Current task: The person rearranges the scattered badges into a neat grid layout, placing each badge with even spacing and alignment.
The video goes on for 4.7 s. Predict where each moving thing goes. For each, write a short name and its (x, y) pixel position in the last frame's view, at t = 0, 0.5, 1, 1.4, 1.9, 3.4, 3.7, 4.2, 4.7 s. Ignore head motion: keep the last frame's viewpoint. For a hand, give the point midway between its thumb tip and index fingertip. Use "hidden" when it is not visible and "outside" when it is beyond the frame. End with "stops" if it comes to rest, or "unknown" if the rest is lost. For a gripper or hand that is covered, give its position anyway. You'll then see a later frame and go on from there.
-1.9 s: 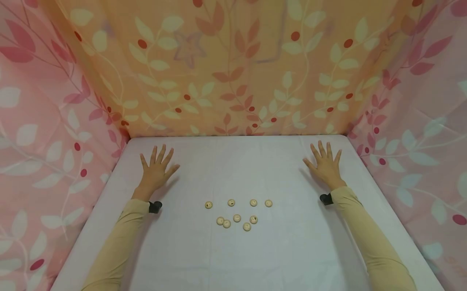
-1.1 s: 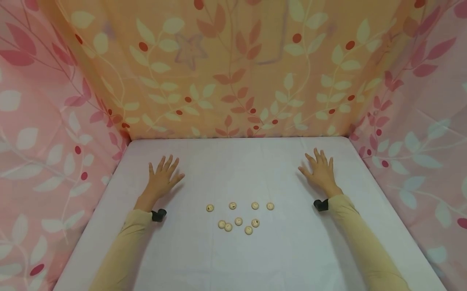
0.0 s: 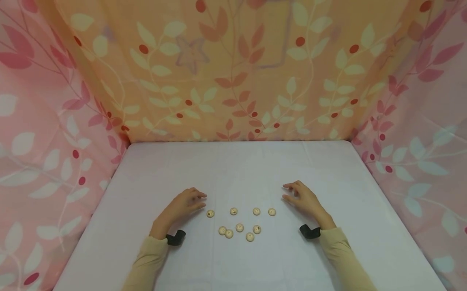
round cream badge: (272, 212) (272, 212) (272, 212) (272, 212) (272, 208) (277, 173) stops
left hand: (204, 203) (210, 213) stops
right hand: (283, 193) (272, 207) (271, 214) (271, 215) (272, 210) (277, 174) (276, 172) (276, 171) (275, 175)

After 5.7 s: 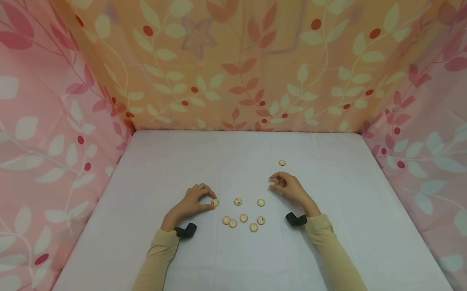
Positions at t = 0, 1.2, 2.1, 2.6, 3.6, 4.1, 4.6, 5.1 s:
round cream badge: (261, 202) (261, 202) (260, 203) (263, 199) (281, 186) (288, 181) (294, 174) (298, 168)
right hand: (270, 184) (258, 205) (258, 207) (261, 202) (278, 187) (286, 182) (293, 175) (297, 168)

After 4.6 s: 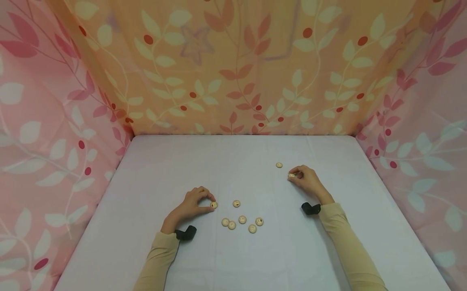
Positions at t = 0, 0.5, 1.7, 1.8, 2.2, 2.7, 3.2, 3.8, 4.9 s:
round cream badge: (291, 175) (295, 169) (296, 164) stops
right hand: (290, 176) (293, 170) (295, 164) (295, 164) (294, 165) (291, 170) (285, 176) (275, 184) (260, 208)

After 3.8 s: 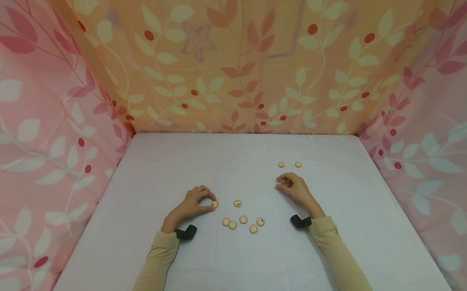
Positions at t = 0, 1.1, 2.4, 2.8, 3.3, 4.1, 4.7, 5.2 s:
round cream badge with dark mark: (260, 221) (260, 221) (260, 222) (260, 221) (266, 212) (283, 195) (295, 187) (305, 178)
right hand: (277, 184) (261, 208) (260, 225) (260, 224) (266, 214) (284, 198) (296, 189) (306, 180)

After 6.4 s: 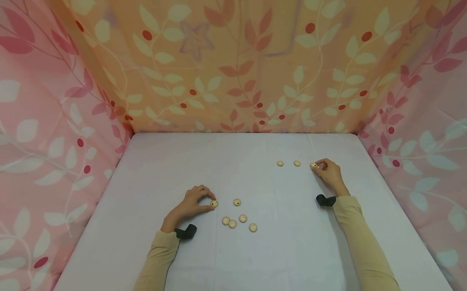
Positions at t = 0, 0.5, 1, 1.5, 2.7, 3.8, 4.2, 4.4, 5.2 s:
right hand: (315, 166) (315, 164) (315, 165) (310, 169) (280, 183) (253, 221) (250, 230) (251, 231) (254, 224)

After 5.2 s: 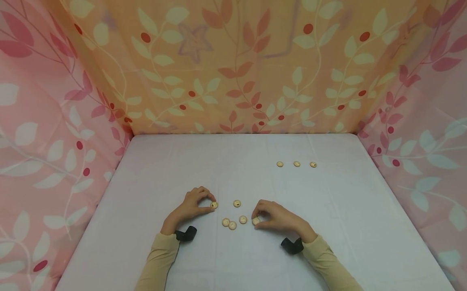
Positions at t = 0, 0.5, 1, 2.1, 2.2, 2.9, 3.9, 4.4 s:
round cream badge: (256, 221) (264, 207) (272, 191) (282, 176) stops
right hand: (254, 225) (262, 210) (270, 194) (280, 177) (281, 177) (280, 178) (262, 191) (250, 203)

